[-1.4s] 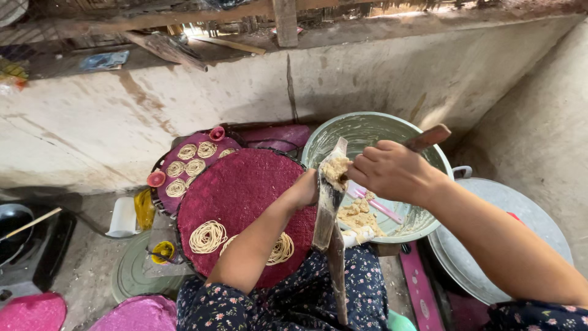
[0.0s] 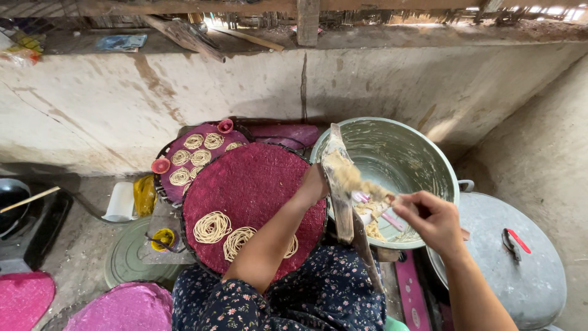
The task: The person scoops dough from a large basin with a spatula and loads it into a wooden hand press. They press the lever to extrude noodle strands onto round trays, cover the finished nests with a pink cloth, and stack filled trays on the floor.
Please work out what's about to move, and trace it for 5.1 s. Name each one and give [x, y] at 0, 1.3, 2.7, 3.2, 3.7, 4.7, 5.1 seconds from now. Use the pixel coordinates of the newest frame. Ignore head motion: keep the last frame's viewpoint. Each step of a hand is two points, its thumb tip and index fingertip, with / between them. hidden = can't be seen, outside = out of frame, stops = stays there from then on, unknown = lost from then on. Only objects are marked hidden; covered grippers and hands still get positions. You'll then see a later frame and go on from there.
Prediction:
wooden press handle with metal barrel: [339, 182] [274, 153] [154, 182] [137, 196] [239, 198] [302, 218] [328, 245]
wooden press handle with white plunger: [363, 244] [336, 235] [291, 194] [275, 205] [327, 258] [329, 211] [364, 219]
long wooden spatula: [400, 201] [390, 197] [334, 239] stops
round tray lined with maroon cloth: [253, 211] [253, 211] [279, 207] [286, 211] [257, 216] stops
left hand: [346, 176]/[340, 169] [294, 173]/[303, 156] [195, 179]/[185, 155] [182, 190]/[169, 167] [259, 203]/[279, 157] [316, 233]/[310, 192] [261, 197]/[286, 117]
right hand: [396, 206]/[402, 199] [382, 211]/[385, 204] [348, 207]/[344, 219] [352, 251]/[351, 257] [374, 235]/[300, 254] [329, 262]/[335, 201] [434, 274]/[366, 260]

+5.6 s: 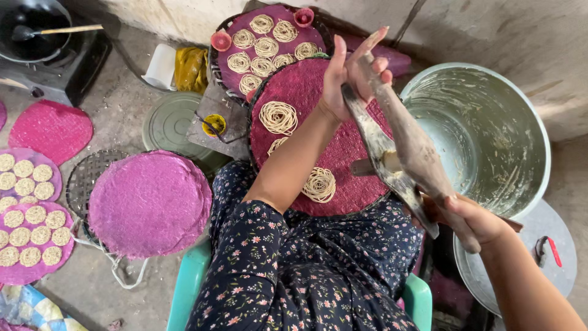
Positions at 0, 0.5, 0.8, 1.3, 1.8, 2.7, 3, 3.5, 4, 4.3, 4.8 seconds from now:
wooden press handle with metal barrel: [387, 162] [374, 153] [376, 157] [366, 175] [361, 170] [361, 146] [344, 135] [341, 135] [328, 138] [335, 143] [350, 128]
wooden press handle with white plunger: [421, 158] [413, 161] [420, 177] [407, 191] [400, 192] [393, 143] [368, 130] [371, 136] [358, 140] [367, 145] [381, 132]
left hand: [332, 36]/[386, 31] [316, 32]/[373, 19] [322, 44]/[375, 33] [309, 56]/[367, 47] [372, 152]/[379, 157] [290, 9]/outside [273, 29]/[315, 12] [270, 25]/[312, 5] [257, 31]/[299, 13] [323, 65]/[343, 93] [342, 144]/[350, 128]
right hand: [451, 200]/[416, 197] [444, 215]/[434, 208] [453, 235]/[443, 213] [436, 249]/[421, 217] [426, 250]/[419, 214] [424, 184]/[398, 183] [397, 162]/[394, 161] [405, 175]/[397, 171] [390, 183]/[386, 172] [398, 190]/[389, 183] [402, 179]/[396, 171]

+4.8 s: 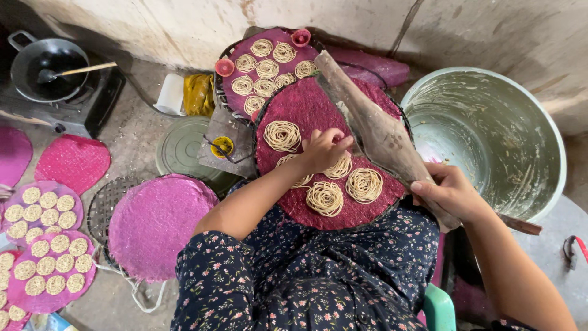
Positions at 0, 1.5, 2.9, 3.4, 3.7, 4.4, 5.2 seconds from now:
wooden press handle with metal barrel: [356, 140] [332, 108] [353, 94] [351, 97] [410, 184] [363, 166] [309, 109]
wooden press handle with white plunger: [388, 142] [359, 100] [375, 90] [373, 99] [425, 150] [507, 212] [395, 164]
long wooden spatula: [514, 223] [514, 223] [514, 223] [514, 223] [514, 223] [472, 214] [459, 211]
left hand: [350, 156]/[357, 139] [249, 21]/outside [337, 110]/[329, 122] [368, 120]/[359, 94] [413, 179]/[404, 171] [369, 177]/[381, 162] [343, 131]/[349, 100]
right hand: [414, 187]/[407, 178] [397, 127]/[399, 115] [401, 130]/[398, 125] [398, 145]/[388, 142] [411, 146]/[430, 116] outside [453, 221]/[450, 223]

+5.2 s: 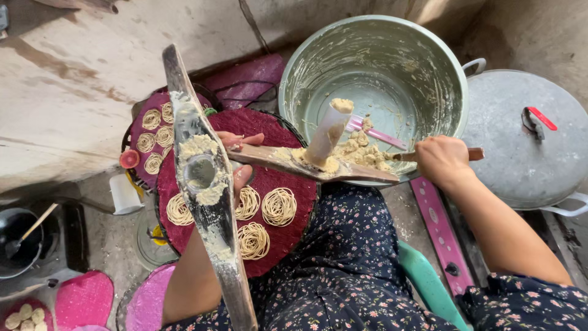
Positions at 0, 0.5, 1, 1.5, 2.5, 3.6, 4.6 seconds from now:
wooden press handle with metal barrel: [202, 175] [222, 169] [215, 179] [301, 136] [316, 113] [337, 100] [337, 100]
wooden press handle with white plunger: [314, 165] [328, 166] [325, 173] [331, 198] [347, 184] [383, 170] [376, 173]
long wooden spatula: [412, 156] [386, 154] [390, 155] [420, 102] [430, 61] [363, 98] [394, 103]
left hand: [250, 168]/[233, 142] [271, 166]/[255, 139] [269, 176]/[252, 147] [313, 153]/[312, 134] [322, 115]/[324, 110] [333, 98]/[326, 91] [337, 101]/[330, 96]
right hand: [424, 156]/[424, 158] [379, 156]/[395, 153] [391, 157]/[403, 150] [445, 111]/[430, 104] [443, 72]/[448, 46] [377, 107]/[378, 100] [398, 111]/[409, 99]

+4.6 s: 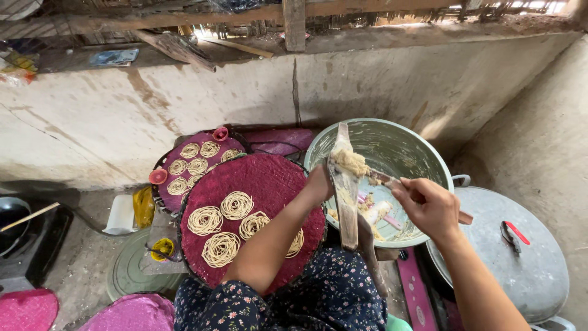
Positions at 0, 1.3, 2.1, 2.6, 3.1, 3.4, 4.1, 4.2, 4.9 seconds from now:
wooden press handle with metal barrel: [345, 175] [282, 232] [258, 236] outside outside outside [343, 249] [339, 235] [322, 245]
wooden press handle with white plunger: [368, 248] [358, 220] [274, 230] outside [157, 328] [196, 301] [376, 220] [372, 211] [359, 238]
long wooden spatula: [393, 184] [380, 227] stops
round tray lined with maroon cloth: [252, 223] [252, 223] [252, 223] [277, 220] [273, 224] [259, 226] stops
left hand: [345, 175]/[339, 170] [297, 244]/[302, 213] [282, 256]/[273, 236] [152, 317]/[156, 291] [189, 302]/[190, 279] [224, 280]/[220, 259] [278, 174]/[288, 118] [254, 149]/[285, 120] [211, 163]/[257, 130]
right hand: [396, 190]/[406, 183] [376, 230]/[339, 190] [290, 288]/[279, 214] [347, 204]/[348, 209] [354, 274]/[354, 277] [340, 296]/[334, 310] [453, 264]/[385, 274] [437, 247]/[389, 258] [439, 289]/[419, 278]

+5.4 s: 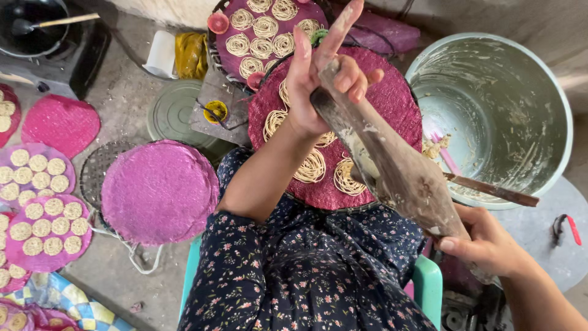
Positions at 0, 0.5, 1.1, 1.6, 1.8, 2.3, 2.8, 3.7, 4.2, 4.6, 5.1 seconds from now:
wooden press handle with metal barrel: [367, 167] [376, 182] [386, 164] [383, 128] [372, 125] [366, 128] [359, 132] [386, 133] [337, 117] [276, 206] [274, 205]
wooden press handle with white plunger: [413, 182] [418, 198] [426, 183] [422, 135] [403, 129] [404, 136] [394, 137] [416, 143] [369, 118] [236, 158] [240, 163]
round tray lined with maroon cloth: [335, 127] [335, 127] [335, 127] [335, 127] [335, 127] [335, 127] [335, 127] [335, 127] [335, 127] [324, 129] [330, 124]
left hand: [293, 33]/[359, 7] [395, 127]/[398, 127] [356, 164]/[351, 152] outside outside outside outside [369, 131]/[365, 129] [368, 133]/[359, 119] [251, 145]/[249, 123] [266, 163]/[263, 133]
right hand: [451, 247]/[434, 222] [446, 263]/[429, 232] [443, 246]/[430, 222] [452, 183]/[422, 184] [425, 163]/[411, 180] [429, 180]/[425, 182] [419, 183]/[421, 167] [433, 190]/[433, 171] [401, 175]/[389, 160] [401, 156]/[398, 154] [362, 195]/[359, 200]

